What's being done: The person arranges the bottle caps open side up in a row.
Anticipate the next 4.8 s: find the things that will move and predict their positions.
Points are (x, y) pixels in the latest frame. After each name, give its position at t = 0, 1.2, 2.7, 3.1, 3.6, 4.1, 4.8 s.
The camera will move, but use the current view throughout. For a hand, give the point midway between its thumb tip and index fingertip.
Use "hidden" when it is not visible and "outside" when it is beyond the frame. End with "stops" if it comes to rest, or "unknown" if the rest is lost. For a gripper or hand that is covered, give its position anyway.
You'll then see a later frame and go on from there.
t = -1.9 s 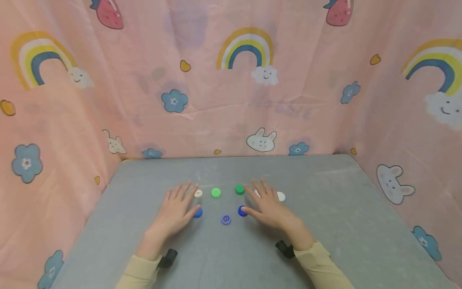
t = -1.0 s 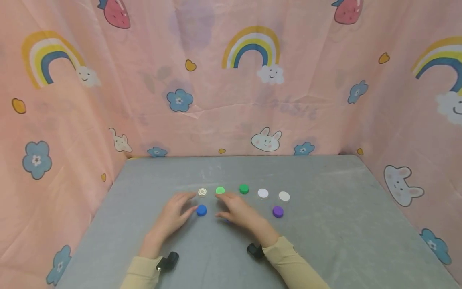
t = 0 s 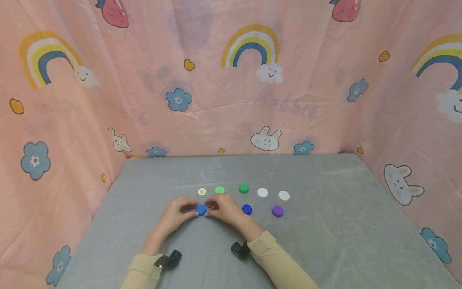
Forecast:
right hand: (212, 208) (210, 209) (208, 213) (207, 213) (207, 211) (207, 211) (203, 213)

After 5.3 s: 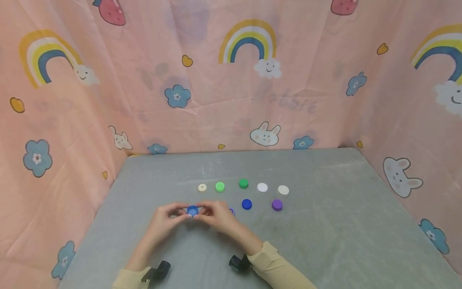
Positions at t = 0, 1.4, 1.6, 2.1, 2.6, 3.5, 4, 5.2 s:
light blue bottle cap: (193, 211) (182, 226) (180, 228) (176, 230) (173, 230) stops
left hand: (198, 210) (187, 224) (185, 225) (182, 228) (178, 228) (175, 227) (188, 213) (231, 208)
right hand: (201, 211) (192, 226) (191, 228) (187, 230) (184, 231) (182, 231) (193, 223) (237, 207)

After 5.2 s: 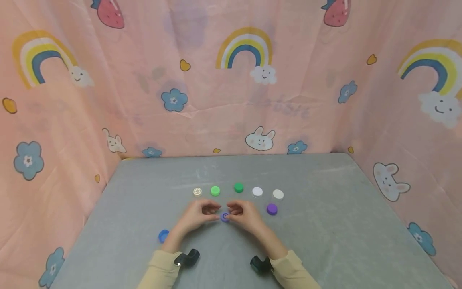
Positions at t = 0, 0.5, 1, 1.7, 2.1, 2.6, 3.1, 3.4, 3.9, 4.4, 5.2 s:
lavender bottle cap with swirl logo: (224, 217) (226, 216) (226, 217) (225, 218) (223, 217) (218, 218) (213, 219) (211, 218) (208, 218) stops
left hand: (227, 211) (230, 214) (231, 216) (231, 217) (231, 217) (225, 217) (220, 218) (217, 218) (214, 217) stops
right hand: (233, 210) (236, 214) (235, 217) (234, 218) (232, 218) (227, 217) (221, 218) (219, 219) (216, 218) (216, 216) (217, 214)

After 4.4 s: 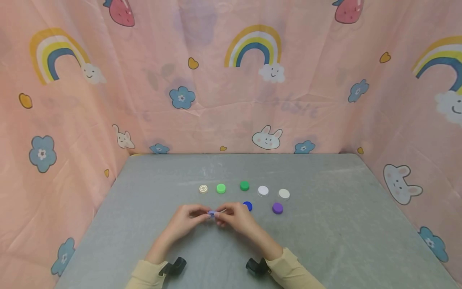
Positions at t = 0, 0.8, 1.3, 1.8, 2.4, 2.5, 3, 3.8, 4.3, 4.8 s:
lavender bottle cap with swirl logo: (212, 214) (212, 213) (210, 214) (207, 212) (204, 213) (202, 214) (196, 220) (191, 227) (190, 231) (189, 231)
left hand: (219, 214) (219, 212) (218, 212) (215, 212) (210, 213) (209, 213) (204, 219) (199, 226) (197, 229) (197, 230)
right hand: (221, 213) (222, 212) (220, 211) (217, 212) (213, 213) (212, 214) (206, 220) (201, 227) stops

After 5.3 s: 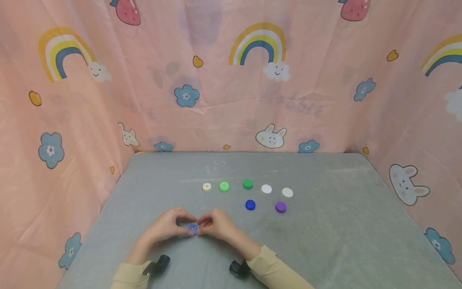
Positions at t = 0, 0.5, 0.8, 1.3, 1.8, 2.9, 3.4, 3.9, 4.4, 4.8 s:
dark blue bottle cap: (250, 205) (250, 205) (250, 205) (250, 205) (250, 205) (250, 205) (248, 204) (243, 206) (237, 209) (233, 211)
left hand: (202, 225) (222, 213) (234, 209) (249, 204) (255, 203) (256, 204) (253, 204) (248, 205) (243, 208) (239, 211)
right hand: (205, 226) (223, 213) (234, 208) (250, 203) (257, 202) (258, 206) (255, 205) (250, 206) (244, 209) (240, 213)

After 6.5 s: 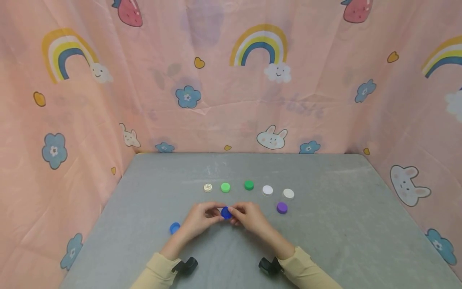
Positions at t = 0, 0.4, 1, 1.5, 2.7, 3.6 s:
dark blue bottle cap: (226, 213) (225, 212) (221, 212) (215, 220) (210, 230) (211, 231)
left hand: (232, 211) (231, 211) (227, 213) (222, 218) (217, 227) (243, 209)
right hand: (235, 210) (233, 210) (228, 213) (223, 220) (219, 229) (245, 212)

